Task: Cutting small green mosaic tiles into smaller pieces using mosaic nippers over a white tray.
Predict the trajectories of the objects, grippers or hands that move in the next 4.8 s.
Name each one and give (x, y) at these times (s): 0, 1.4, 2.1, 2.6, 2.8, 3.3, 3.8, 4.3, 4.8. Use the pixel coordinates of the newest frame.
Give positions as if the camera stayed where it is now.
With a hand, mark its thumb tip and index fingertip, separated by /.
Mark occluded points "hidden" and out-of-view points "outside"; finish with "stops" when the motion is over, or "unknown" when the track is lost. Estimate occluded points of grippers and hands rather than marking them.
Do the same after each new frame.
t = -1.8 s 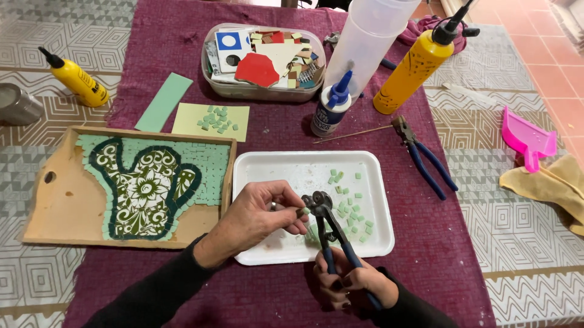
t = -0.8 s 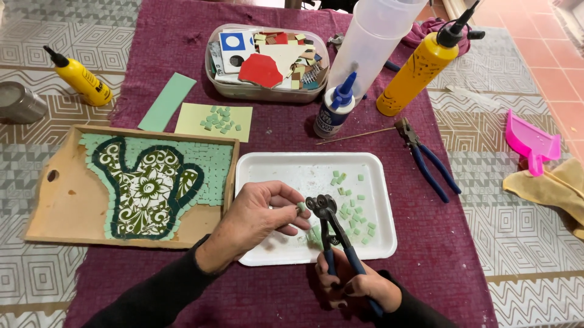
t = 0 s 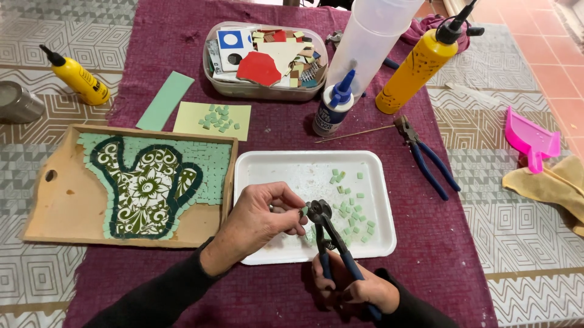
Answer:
blue-handled wheeled mosaic nippers: (332, 243) (330, 250) (326, 249) (351, 246) (372, 233) (440, 206) (393, 214) (350, 240) (343, 240)
small green mosaic tile: (305, 210) (305, 216) (304, 214) (287, 174) hidden hidden hidden hidden hidden
small green mosaic tile: hidden hidden hidden hidden hidden hidden hidden (299, 198) (309, 205)
left hand: (300, 219)/(304, 212) (297, 225)/(298, 203) (299, 225)/(304, 199) (280, 185)/(295, 173) (241, 121)/(247, 115) (309, 210)/(311, 210) (312, 214)/(309, 214) (299, 202)/(298, 198) (304, 211)/(311, 204)
right hand: (347, 300)/(321, 273) (353, 306)/(318, 282) (340, 306)/(318, 281) (365, 301)/(340, 276) (381, 288)/(352, 259) (423, 265)/(400, 227) (392, 275)/(364, 237) (366, 290)/(333, 275) (367, 291)/(331, 272)

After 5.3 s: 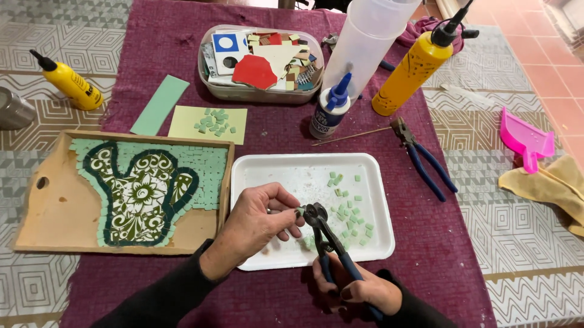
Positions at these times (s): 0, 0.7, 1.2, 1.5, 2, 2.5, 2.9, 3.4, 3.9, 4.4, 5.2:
left hand: (294, 217)/(298, 212) (294, 217)/(298, 212) (294, 217)/(298, 211) (294, 216)/(299, 210) (293, 217)/(297, 212) (293, 216)/(298, 211) (293, 216)/(304, 194) (293, 221)/(299, 217) (297, 219)/(298, 213) (299, 219)/(296, 215) (300, 220)/(296, 217)
right hand: (351, 297)/(321, 281) (348, 295)/(319, 276) (344, 295)/(319, 275) (343, 296)/(320, 276) (343, 296)/(314, 277) (342, 297)/(316, 278) (345, 284)/(323, 267) (345, 289)/(321, 270) (345, 299)/(318, 277) stops

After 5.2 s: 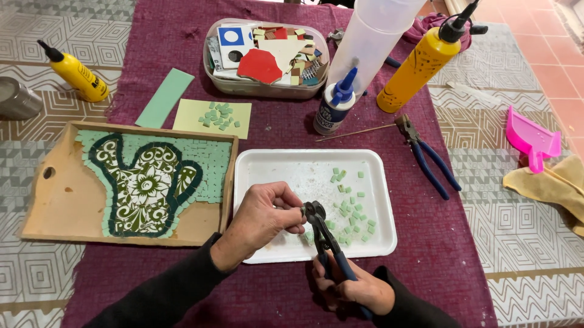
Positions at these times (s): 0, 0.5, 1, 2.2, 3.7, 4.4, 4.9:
left hand: (307, 215)/(302, 213) (307, 215)/(303, 213) (301, 210)/(306, 200) (301, 209)/(306, 194) (303, 212)/(306, 207) stops

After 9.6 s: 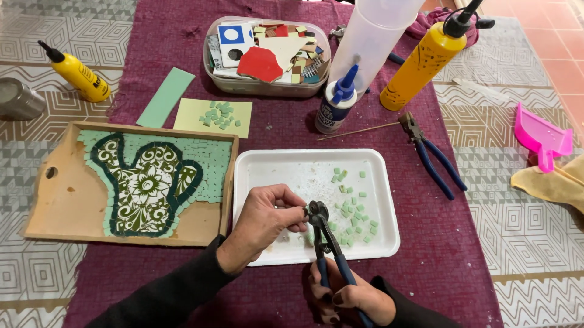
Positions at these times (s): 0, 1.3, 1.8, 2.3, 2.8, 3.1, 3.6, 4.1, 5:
blue-handled wheeled mosaic nippers: (328, 244) (327, 243) (339, 235) (340, 234) (337, 238) (334, 242) (331, 245) stops
left hand: (305, 215)/(305, 212) (301, 216)/(303, 211) (298, 209)/(309, 200) (300, 209)/(305, 202) (298, 210)/(306, 200) (299, 212)/(303, 205) (297, 214)/(306, 206) (300, 216)/(304, 210) (296, 217)/(300, 213)
right hand: (343, 303)/(320, 280) (336, 299)/(325, 281) (351, 287)/(330, 267) (352, 288)/(330, 266) (351, 293)/(328, 271) (350, 297)/(327, 275) (349, 302)/(324, 278) (349, 307)/(322, 281) (346, 302)/(328, 282)

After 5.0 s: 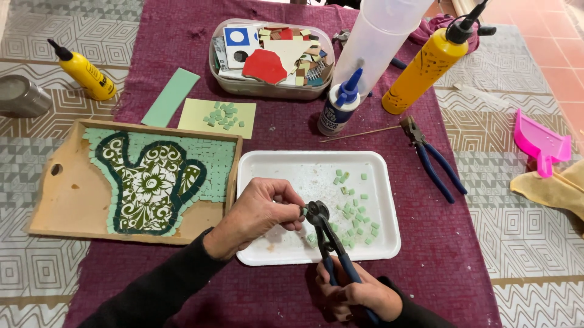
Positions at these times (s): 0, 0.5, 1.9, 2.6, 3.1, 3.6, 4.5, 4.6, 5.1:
blue-handled wheeled mosaic nippers: (330, 244) (334, 243) (331, 245) (330, 245) (331, 241) (342, 234) (424, 208) (425, 207) (410, 204)
small green mosaic tile: (304, 210) (304, 210) (309, 211) (310, 209) (310, 207) (315, 203) hidden hidden hidden
left hand: (298, 215)/(302, 211) (298, 216)/(305, 206) (305, 217)/(306, 212) (306, 216)/(307, 211) (305, 215)/(309, 206) (305, 214)/(319, 200) (270, 129)/(273, 128) (314, 169)/(318, 164) (333, 169)/(331, 174)
right hand: (346, 300)/(329, 280) (349, 299)/(325, 275) (349, 305)/(323, 278) (346, 305)/(322, 280) (341, 300)/(326, 277) (354, 289)/(332, 267) (399, 256)/(386, 225) (397, 251)/(388, 222) (388, 252)/(379, 221)

